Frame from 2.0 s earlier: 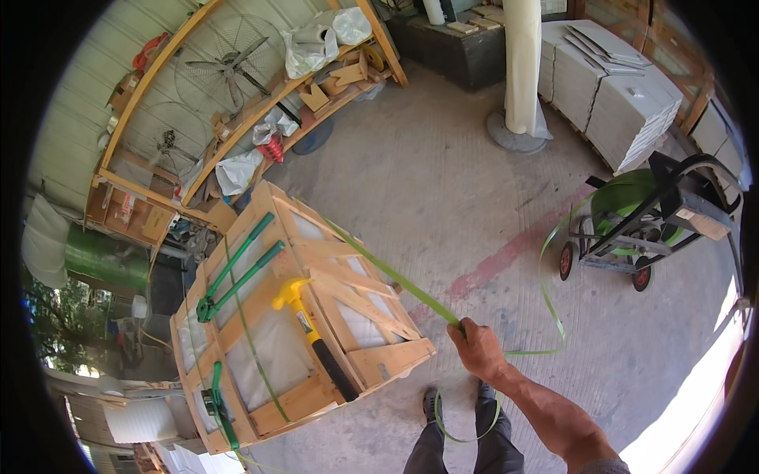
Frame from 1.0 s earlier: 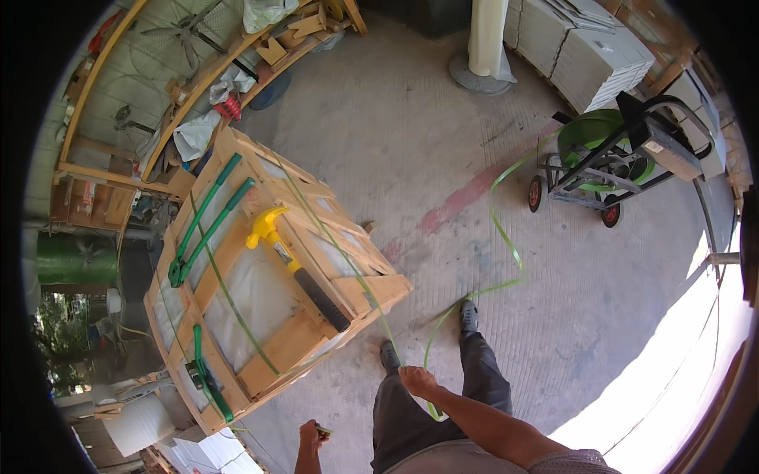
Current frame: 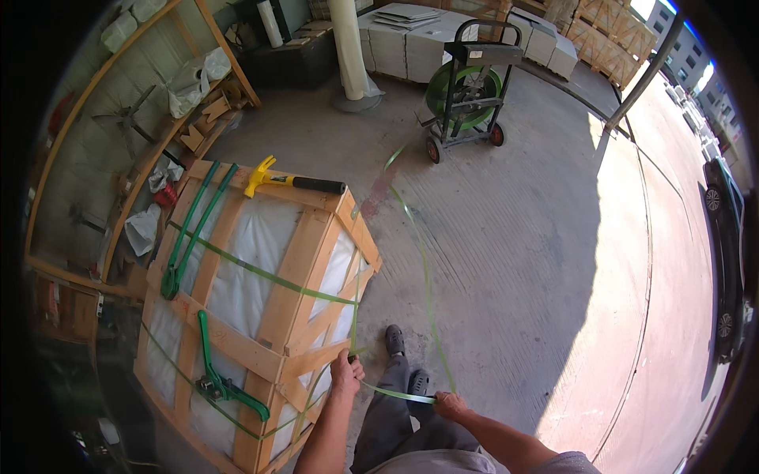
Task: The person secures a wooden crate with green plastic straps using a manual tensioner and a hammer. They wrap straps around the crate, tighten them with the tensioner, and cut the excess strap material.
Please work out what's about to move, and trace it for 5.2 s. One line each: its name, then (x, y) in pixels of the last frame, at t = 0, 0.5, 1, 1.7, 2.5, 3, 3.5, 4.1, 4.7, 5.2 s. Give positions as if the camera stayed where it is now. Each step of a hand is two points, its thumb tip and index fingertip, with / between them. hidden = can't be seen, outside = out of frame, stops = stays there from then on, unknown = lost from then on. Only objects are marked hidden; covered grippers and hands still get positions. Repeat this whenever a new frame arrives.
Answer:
long green plastic strap: (391, 392) (360, 413) (351, 438) (357, 397) (355, 387) (368, 426) (345, 425) (349, 433) (312, 457) (325, 450)
left hand: (346, 348)/(355, 359) (337, 335)/(341, 345) (351, 336)/(355, 347) (348, 415)/(363, 425) (347, 421)/(357, 423) (351, 429)/(370, 431) (336, 441)/(349, 443) (340, 461)/(346, 464) outside outside
right hand: (435, 400)/(437, 399) (419, 462)/(423, 463) outside outside (363, 404)/(354, 412) (370, 410)/(375, 419) (338, 443)/(347, 449) (358, 440)/(374, 444) (352, 448)/(358, 448) (345, 441)/(349, 442)

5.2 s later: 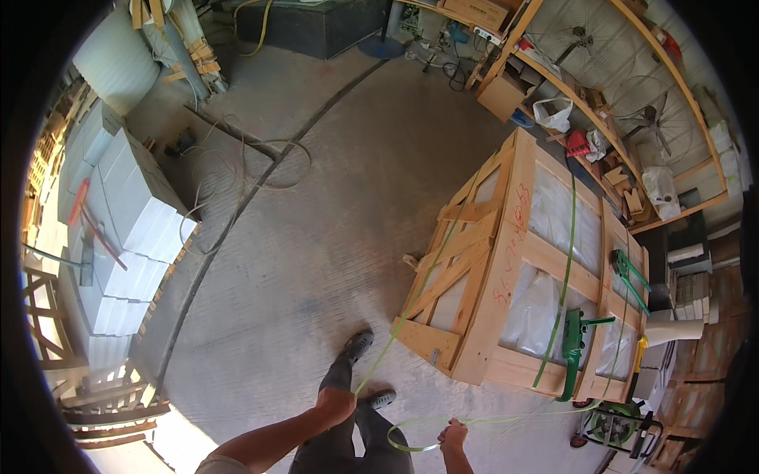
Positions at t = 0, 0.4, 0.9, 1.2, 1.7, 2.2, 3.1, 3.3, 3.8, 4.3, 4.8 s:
long green plastic strap: (474, 421) (467, 434) (474, 434) (471, 402) (479, 402) (448, 384) (466, 395) (472, 394) (482, 396) (482, 398) (472, 398)
green manual strap tensioner: (573, 337) (573, 337) (573, 337) (573, 337) (573, 337) (573, 337) (572, 337) (560, 338) (595, 328) (627, 326) (599, 339)
left hand: (351, 402)/(345, 405) (395, 415)/(391, 417) (435, 400)/(428, 403) (436, 390)/(433, 404) (428, 384)/(425, 380) (428, 384)/(419, 376) (421, 384)/(410, 377) (418, 383)/(410, 377) (418, 383)/(411, 376) (421, 385)/(412, 380) (419, 382)/(418, 374)
right hand: (454, 418)/(452, 421) (446, 431)/(445, 434) (450, 431)/(441, 431) (446, 400)/(439, 399) (444, 402)/(441, 403) (364, 371)/(362, 369) (559, 388)/(568, 387) (551, 376)/(552, 377) (586, 364)/(590, 366) (648, 306)/(665, 299) (601, 367)/(607, 376)

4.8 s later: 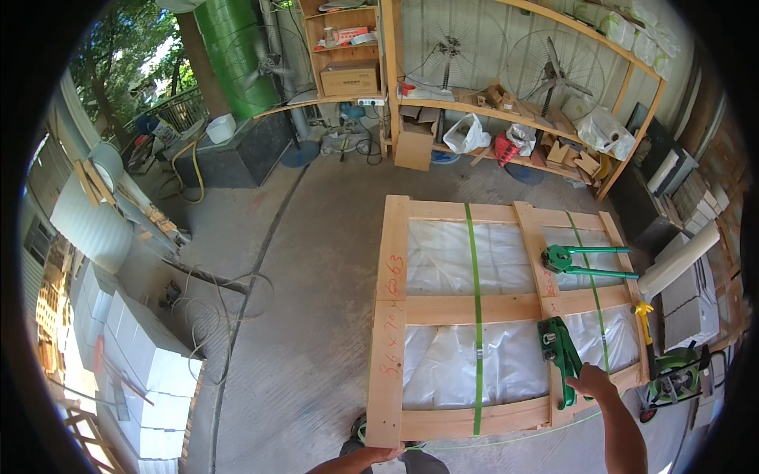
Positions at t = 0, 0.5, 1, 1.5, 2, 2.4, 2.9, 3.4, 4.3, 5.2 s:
long green plastic strap: (457, 448) (413, 446) (446, 446) (434, 436) (433, 435) (432, 433) (425, 437) (432, 436) (435, 431) (437, 438)
green manual strap tensioner: (560, 350) (550, 346) (517, 457) (386, 473) (388, 462) (386, 460) (386, 458) (390, 449) stops
left hand: (397, 448)/(393, 442) (399, 451)/(394, 440) (394, 452)/(387, 447) (386, 445)/(376, 442) (389, 444)/(379, 442) (386, 441)/(376, 440) (386, 441)/(375, 439) (389, 442)/(376, 440) (389, 444)/(376, 442) (387, 452)/(376, 447)
right hand: (571, 379)/(585, 382) (552, 371)/(558, 375) (492, 470)/outside outside outside outside outside (380, 464)/(371, 467) (388, 469)/(376, 468) (401, 460)/(396, 467)

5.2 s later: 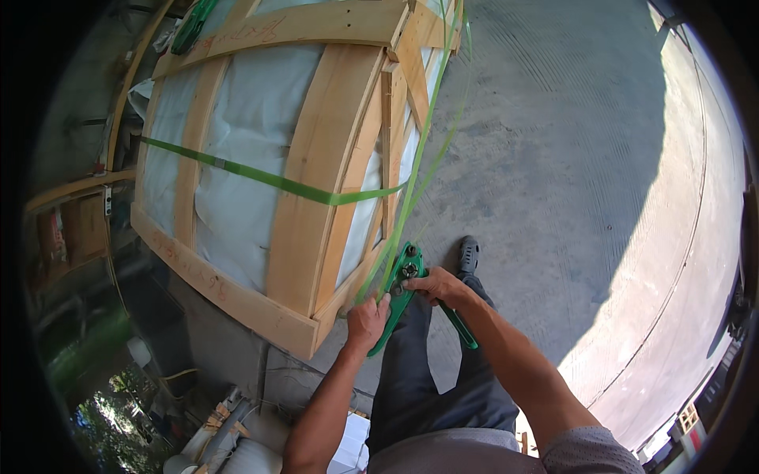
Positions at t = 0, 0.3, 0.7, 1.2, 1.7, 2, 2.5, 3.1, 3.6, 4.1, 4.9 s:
long green plastic strap: (401, 219) (419, 233) (397, 230) (416, 248) (390, 250) (388, 237) (387, 232) (384, 230) (375, 224) (391, 164) (388, 174)
green manual strap tensioner: (407, 280) (416, 271) (401, 270) (383, 289) (368, 305) (364, 302) (363, 302) (368, 286) stops
left hand: (388, 298)/(379, 307) (400, 313)/(394, 317) (377, 314)/(378, 324) (392, 350)/(395, 360) (358, 343)/(357, 349) (346, 340)/(346, 344) (353, 338)/(354, 344) (372, 341)/(372, 347) (364, 340)/(364, 346) (362, 337)/(350, 336) (367, 316)/(362, 317)
right hand: (407, 285)/(419, 294) (411, 287)/(423, 284) (405, 283)/(415, 277) (384, 299)/(389, 290) (370, 320)/(387, 307) (369, 316)/(386, 302) (367, 316)/(384, 303) (370, 301)/(382, 298) (361, 302)/(371, 290) (361, 304)/(371, 294) (379, 312)/(393, 301)

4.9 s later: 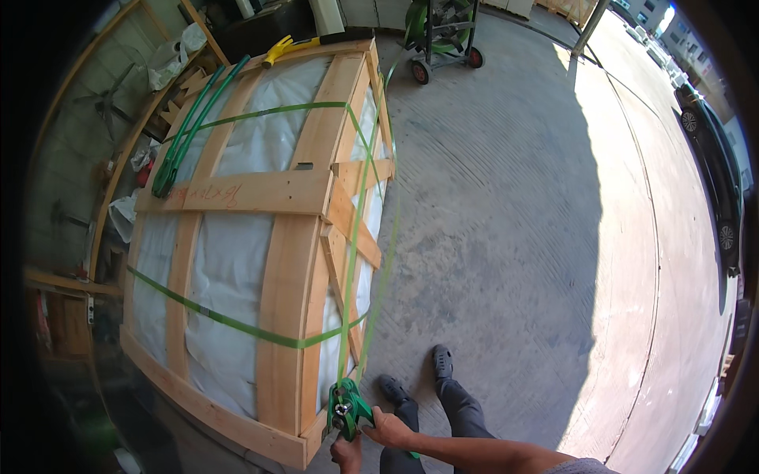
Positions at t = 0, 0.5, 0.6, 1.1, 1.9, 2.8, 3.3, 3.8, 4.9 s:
long green plastic strap: (347, 308) (342, 291) (344, 286) (345, 283) (297, 103) stops
green manual strap tensioner: (345, 410) (341, 409) (341, 404) (340, 401) (343, 409) (369, 380) stops
yellow claw hammer with black grip: (314, 43) (314, 43) (314, 43) (314, 43) (314, 43) (314, 43) (314, 43) (310, 42) (421, 32)
left hand: (355, 433)/(351, 435) (361, 427)/(355, 425) (362, 428)/(357, 426) (360, 426)/(356, 424) (374, 429)/(364, 432) (384, 399)/(389, 401) (430, 186)/(434, 197) (332, 47)/(337, 64) (438, 21)/(432, 27)
right hand: (363, 427)/(374, 416) (386, 418)/(386, 416) (391, 395)/(390, 395) (395, 390)/(397, 388) (454, 396)/(457, 387) (546, 338)/(543, 343) (572, 199)/(569, 204) (550, 142)/(547, 149) (418, 49)/(424, 48)

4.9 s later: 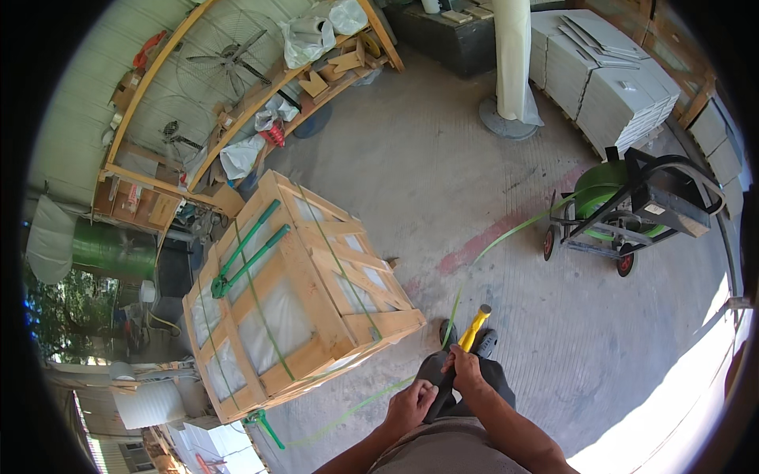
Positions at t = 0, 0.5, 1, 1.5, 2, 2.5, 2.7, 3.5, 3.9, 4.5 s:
yellow claw hammer with black grip: (463, 345) (417, 342) (391, 343) (389, 334) (395, 278) (334, 181) (342, 158) (307, 161) (294, 165) (292, 155)
left hand: (436, 393)/(428, 387) (341, 302)/(325, 291) (340, 303)/(325, 291) (338, 306)/(326, 291) (342, 305)/(325, 291) (344, 303)/(329, 291) (344, 309)/(330, 298) (265, 186)/(260, 188) (265, 184)/(264, 187) (272, 187)/(267, 188)
right hand: (451, 346)/(453, 354) (408, 342)/(412, 347) (384, 354)/(387, 356) (387, 346)/(390, 348) (400, 287)/(401, 292) (339, 197)/(346, 199) (343, 171)/(351, 172) (312, 179)/(314, 177) (304, 185)/(306, 181) (305, 170)/(307, 166)

